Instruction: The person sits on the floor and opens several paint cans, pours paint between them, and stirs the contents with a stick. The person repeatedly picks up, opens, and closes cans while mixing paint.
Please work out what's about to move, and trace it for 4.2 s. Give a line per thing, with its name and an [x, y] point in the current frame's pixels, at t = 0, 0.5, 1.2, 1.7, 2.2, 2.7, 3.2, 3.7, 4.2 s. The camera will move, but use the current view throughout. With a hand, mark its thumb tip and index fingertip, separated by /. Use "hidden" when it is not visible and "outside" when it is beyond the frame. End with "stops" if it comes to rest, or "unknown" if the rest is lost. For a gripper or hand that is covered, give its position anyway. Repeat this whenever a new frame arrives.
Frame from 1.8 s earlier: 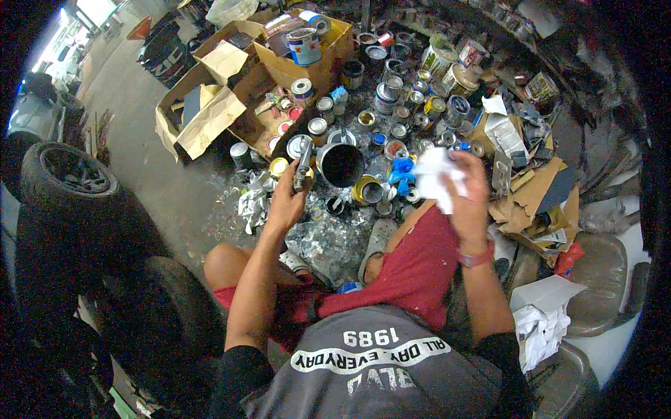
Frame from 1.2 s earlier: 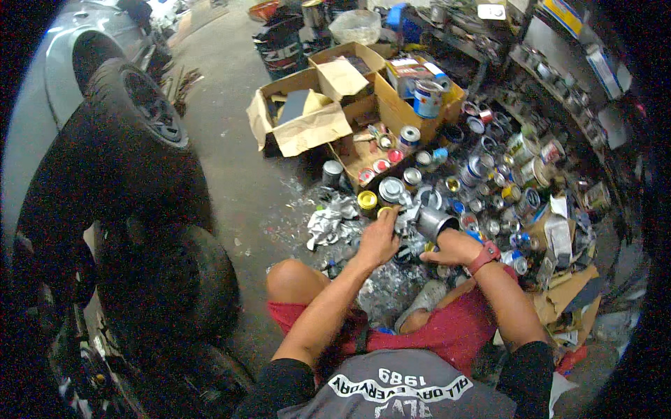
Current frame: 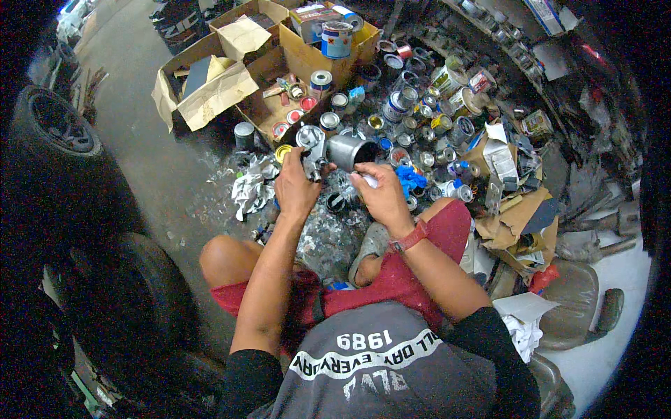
metal spray gun with paint cup: [330, 155] [333, 156] [327, 148] [332, 150] [337, 153] [337, 156] [336, 153] [337, 151] [322, 144]
white paint-stained wiping rag: [370, 180] [382, 148] [378, 172] [348, 183] [372, 149] [361, 170] [366, 158] [382, 147] [327, 162]
left hand: [334, 167]/[301, 150] [332, 163]/[304, 153] [311, 165]/[296, 149] [314, 175]/[303, 151] [330, 160]/[311, 154] [325, 167]/[311, 152] [330, 161]/[311, 151] [333, 159]/[315, 153] [329, 157]/[330, 168]
right hand: [356, 175]/[355, 168] [378, 162]/[377, 152] [393, 154]/[395, 152] [351, 177]/[353, 167] [385, 167]/[383, 156] [344, 181]/[349, 164] [368, 152]/[361, 139] [392, 159]/[383, 148] [344, 157]/[356, 121]

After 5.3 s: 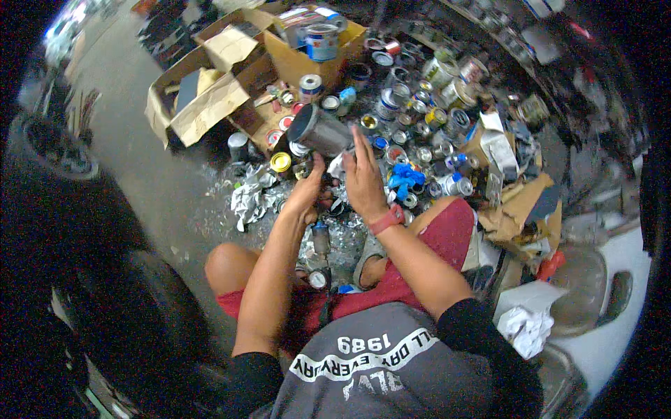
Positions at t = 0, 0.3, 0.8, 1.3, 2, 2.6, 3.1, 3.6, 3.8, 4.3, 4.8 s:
metal spray gun with paint cup: [320, 141] [336, 137] [369, 164] [331, 152] [347, 157] [352, 157] [327, 163] [332, 201] [334, 206] [340, 220] [328, 213]
white paint-stained wiping rag: [338, 166] [340, 169] [344, 175] [348, 181] hidden hidden [368, 156] [384, 169] [381, 180] [369, 185] [364, 189]
left hand: [318, 153]/[329, 171] [348, 169]/[345, 172] [343, 177]/[338, 156] [321, 178]/[306, 155] [327, 186]/[320, 155] [325, 182]/[317, 154] [320, 170]/[314, 156] [335, 191]/[333, 177] [345, 199]/[339, 184] [342, 213]/[342, 194] [329, 204]/[330, 189]
right hand: [350, 153]/[358, 125] [350, 166]/[325, 146] [378, 133]/[364, 136] [355, 168]/[351, 157] [355, 208]/[368, 172] [374, 200]/[375, 180] [377, 152]/[366, 131] [387, 163]/[376, 160] [368, 171]/[365, 177] [362, 174]/[360, 183] [360, 183]/[363, 182]

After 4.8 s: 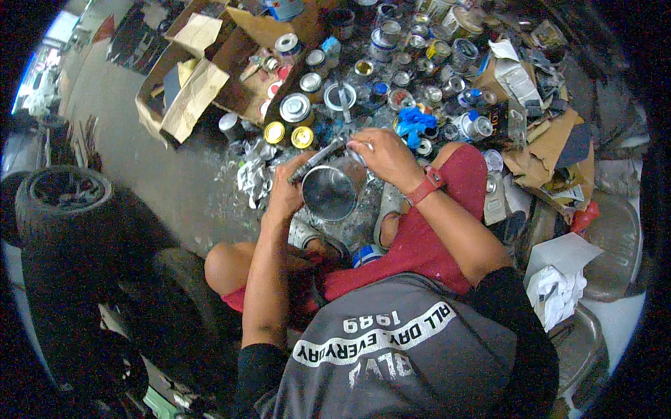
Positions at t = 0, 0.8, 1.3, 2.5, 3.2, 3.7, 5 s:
metal spray gun with paint cup: [326, 180] [227, 137] [246, 209] stops
white paint-stained wiping rag: [356, 150] [321, 112] [350, 166] [357, 162] [314, 182] [303, 166] [295, 153]
long flat paint stirring stick: hidden [340, 164] hidden hidden [375, 161] [336, 154] [333, 147]
left hand: [319, 174]/[318, 157] [223, 150]/[224, 138] [246, 214]/[242, 221] [346, 166]/[339, 166] [321, 180]/[320, 180] [314, 160]/[309, 158] [298, 159]/[293, 148]
right hand: [349, 144]/[355, 141] [308, 107]/[314, 100] [342, 159]/[348, 156] [362, 137]/[369, 142] [390, 162]/[387, 161] [365, 186]/[363, 178] [367, 188]/[363, 190]

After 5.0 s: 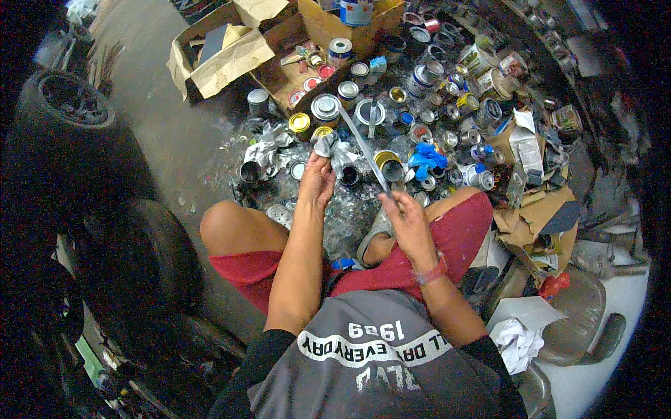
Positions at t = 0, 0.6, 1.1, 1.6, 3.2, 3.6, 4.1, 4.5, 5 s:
white paint-stained wiping rag: [325, 146] [345, 161] [335, 149] [354, 166] [340, 168] [336, 154] [353, 172] [350, 173] [335, 157]
long flat paint stirring stick: [366, 153] [340, 161] [374, 163] [357, 142] [353, 182] [380, 170] [352, 162] [353, 166] [380, 139]
left hand: [326, 152]/[324, 141] [343, 161]/[340, 166] [332, 148]/[329, 147] [355, 165]/[353, 150] [341, 159]/[341, 162] [335, 149]/[336, 151] [344, 163]/[347, 166] [348, 163]/[348, 166] [340, 158]/[330, 147]
right hand: [388, 198]/[381, 200] [361, 191]/[360, 204] [398, 213]/[395, 211] [368, 176]/[369, 174] [376, 205]/[375, 219] [398, 214]/[400, 213] [370, 196]/[369, 204] [372, 199]/[371, 208] [389, 184]/[379, 190]

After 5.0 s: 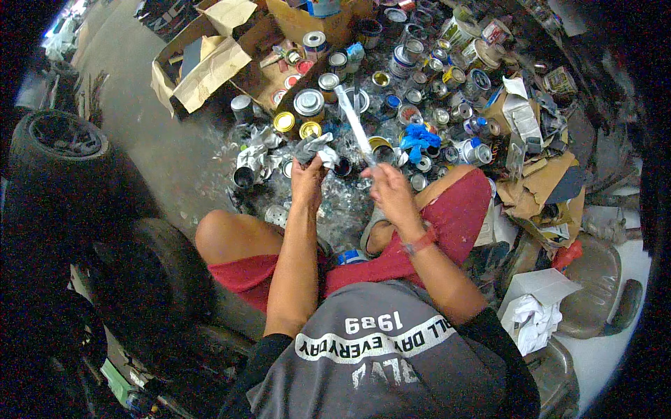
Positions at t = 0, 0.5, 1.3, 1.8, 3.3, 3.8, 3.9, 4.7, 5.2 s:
white paint-stained wiping rag: [316, 152] [318, 164] [330, 152] [321, 164] [328, 165] [336, 168] [337, 167] [320, 157] [331, 171]
long flat paint stirring stick: [355, 127] [314, 153] [348, 129] [335, 177] [322, 137] [316, 153] [317, 153] [340, 175] [328, 163]
left hand: [321, 153]/[310, 143] [320, 158]/[314, 153] [316, 150]/[320, 147] [314, 156]/[315, 157] [320, 155]/[328, 150] [329, 155]/[326, 158] [329, 155]/[327, 158] [316, 149]/[324, 150] [326, 150]/[329, 153]
right hand: [372, 170]/[363, 178] [330, 174]/[327, 185] [366, 168]/[363, 175] [349, 192]/[353, 199] [349, 168]/[350, 174] [344, 180]/[350, 181] [347, 180]/[352, 182] [361, 197]/[363, 203] [356, 191]/[359, 197]

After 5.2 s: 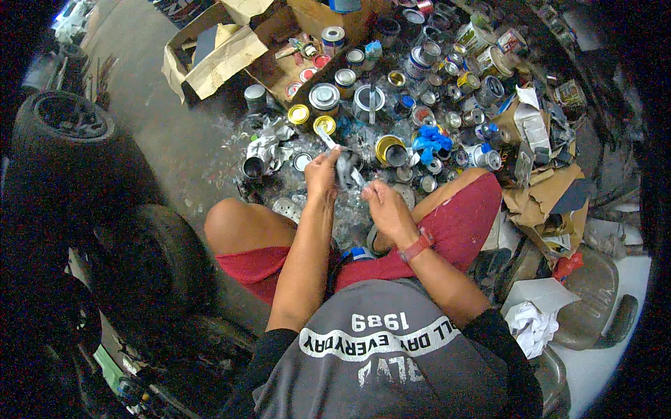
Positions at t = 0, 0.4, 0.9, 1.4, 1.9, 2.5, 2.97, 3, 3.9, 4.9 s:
white paint-stained wiping rag: [346, 168] [319, 148] [331, 159] [349, 163] [332, 164] [364, 167] [438, 134] [435, 132] [430, 128] [430, 128]
long flat paint stirring stick: [341, 159] [376, 162] [338, 144] [330, 134] [342, 167] [503, 109] [482, 104] [481, 99] [422, 87] [430, 93]
left hand: [338, 146]/[341, 149] [306, 138]/[319, 122] [326, 141]/[341, 138] [344, 155]/[341, 146] [325, 147]/[325, 149] [363, 154]/[356, 146] [431, 123]/[411, 112] [429, 123]/[410, 112] [287, 175]/[282, 174] [318, 103]/[314, 88]
right hand: [368, 189]/[369, 195] [407, 213]/[406, 213] [373, 189]/[372, 191] [357, 167]/[361, 168] [370, 193]/[374, 195] [505, 158]/[507, 141] [489, 147]/[491, 131] [490, 146]/[492, 131] [458, 128]/[457, 116] [461, 136]/[459, 128]

